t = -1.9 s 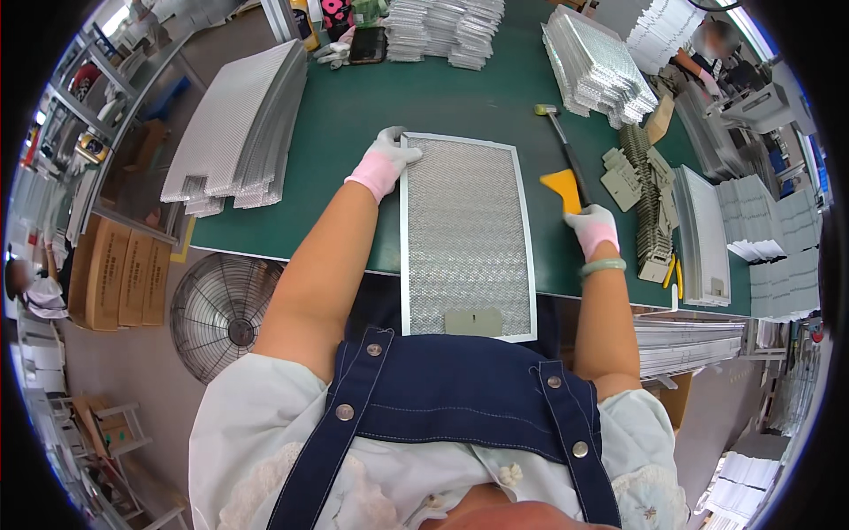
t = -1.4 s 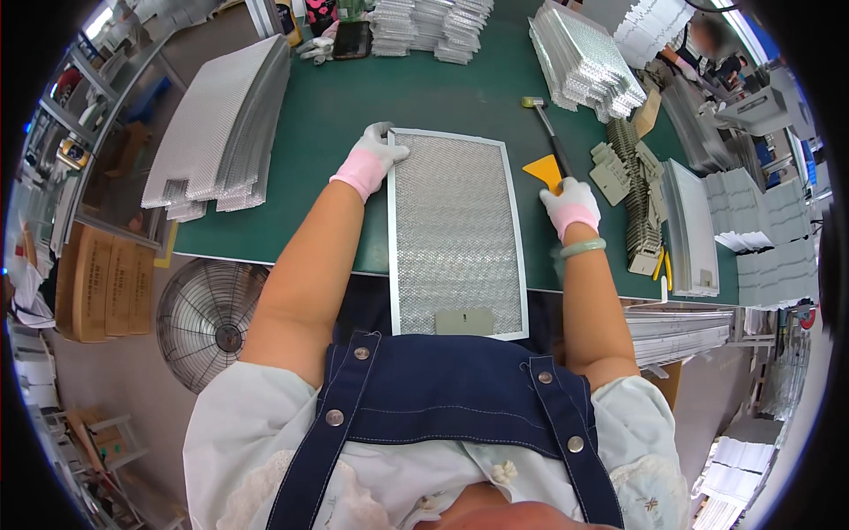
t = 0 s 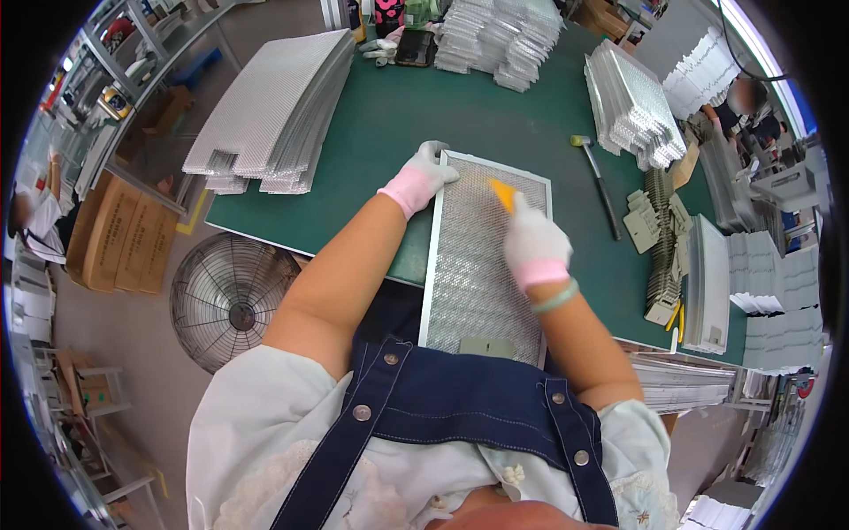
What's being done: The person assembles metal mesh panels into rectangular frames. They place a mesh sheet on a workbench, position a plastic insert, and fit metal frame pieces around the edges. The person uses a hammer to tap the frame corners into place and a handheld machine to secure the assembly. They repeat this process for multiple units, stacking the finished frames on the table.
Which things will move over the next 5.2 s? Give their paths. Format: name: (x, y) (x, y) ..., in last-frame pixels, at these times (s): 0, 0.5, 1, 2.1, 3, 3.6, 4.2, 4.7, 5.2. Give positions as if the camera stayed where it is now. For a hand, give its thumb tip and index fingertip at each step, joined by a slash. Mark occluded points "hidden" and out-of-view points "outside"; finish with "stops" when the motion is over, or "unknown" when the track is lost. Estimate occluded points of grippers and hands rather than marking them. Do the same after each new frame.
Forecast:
framed metal mesh panel: (486, 257) (643, 187) (569, 161) (567, 162) (566, 164) (566, 164) (572, 161) (578, 152) (589, 174)
yellow plastic scraper: (504, 195) (604, 257) stops
yellow-tipped hammer: (598, 182) (618, 192) (636, 202) (680, 269) (716, 268) (712, 265) (634, 216) (669, 282) (669, 282)
electric screwdriver with gray screw feeder: (792, 185) (792, 185) (792, 185) (792, 185) (792, 185) (792, 185) (792, 185) (808, 164) (800, 269)
left hand: (452, 175)/(439, 147) (614, 144)/(661, 89) (597, 277)/(619, 234) (605, 271)/(612, 233) (608, 271)/(611, 227) (607, 266)/(609, 230) (597, 265)/(602, 233) (606, 258)/(610, 225) (638, 271)/(647, 231)
right hand: (518, 225)/(522, 204) (599, 191)/(602, 192) (629, 240)/(634, 228) (680, 295)/(694, 269) (702, 295)/(718, 267) (707, 296)/(716, 261) (609, 243)/(613, 224) unknown

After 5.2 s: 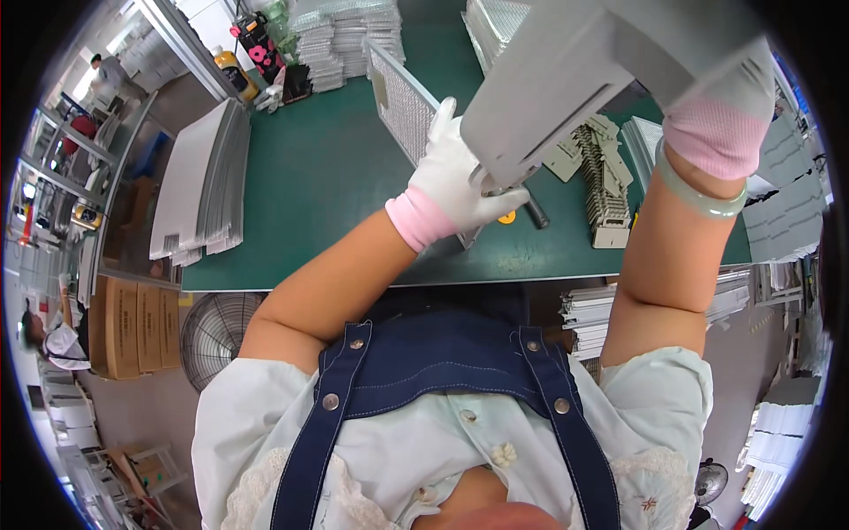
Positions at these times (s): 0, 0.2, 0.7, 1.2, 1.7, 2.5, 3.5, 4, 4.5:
framed metal mesh panel: (422, 135) (420, 134) (415, 133) (418, 131) (423, 128) (382, 207) (545, 313) (544, 313) (537, 269)
electric screwdriver with gray screw feeder: (584, 73) (573, 72) (509, 76) (502, 62) (518, 72) (564, 54) (615, 143) (579, 163) (566, 148)
left hand: (520, 205)/(519, 159) (521, 198)/(521, 157) (519, 191)/(505, 155) (517, 193)/(511, 153) (518, 189)/(501, 167) (477, 278)/(465, 257) (484, 316)/(481, 303) (484, 316)/(489, 304) (499, 249)/(497, 231)

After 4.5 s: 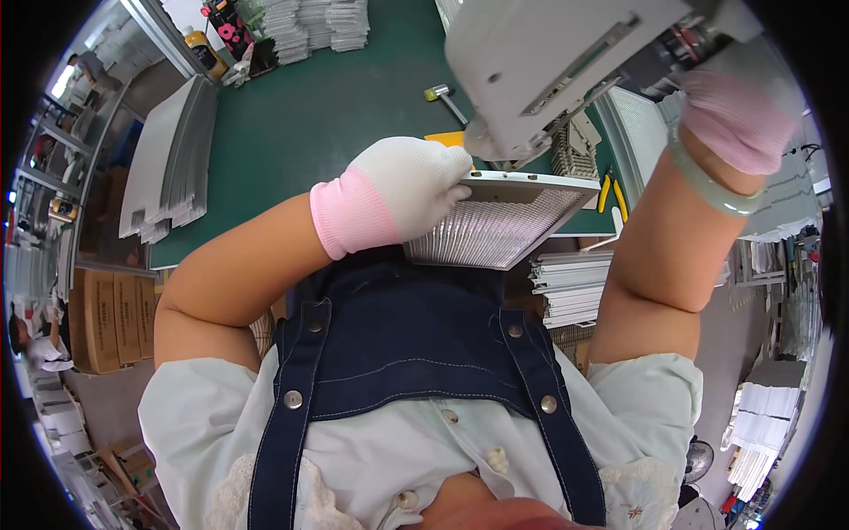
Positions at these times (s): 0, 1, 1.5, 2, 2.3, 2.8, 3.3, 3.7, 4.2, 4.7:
framed metal mesh panel: (494, 217) (490, 226) (487, 223) (382, 204) (285, 114) (312, 135) (305, 145) (338, 165) (347, 168) (446, 101)
yellow-tipped hammer: (455, 111) (455, 111) (455, 111) (455, 111) (458, 118) (416, 7) (443, 46) (415, 75) (457, 90) (457, 90)
electric screwdriver with gray screw feeder: (528, 97) (494, 71) (451, 58) outside outside stops
left hand: (452, 196)/(449, 178) (476, 193)/(461, 172) (466, 194)/(462, 173) (302, 208)/(306, 197) (168, 227)/(159, 203) (246, 196)/(245, 189) (297, 216)/(302, 179) (372, 257)/(379, 213) (288, 205)/(263, 195) (452, 189)/(453, 190)

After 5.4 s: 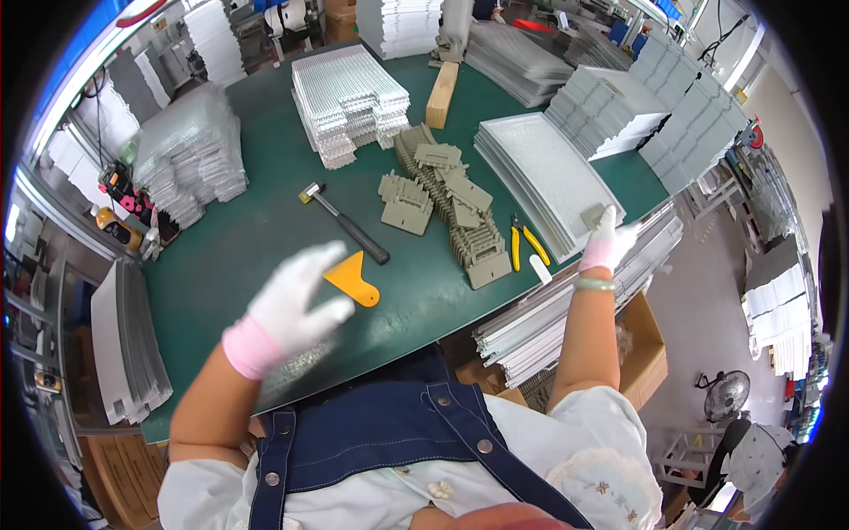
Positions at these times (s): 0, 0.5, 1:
electric screwdriver with gray screw feeder: (454, 26) (472, 49) (400, 201)
left hand: (344, 307)/(339, 250) (469, 38)/outside (383, 268)/(375, 189)
right hand: (607, 208)/(626, 208) (365, 184)/(393, 77) (394, 237)/(387, 214)

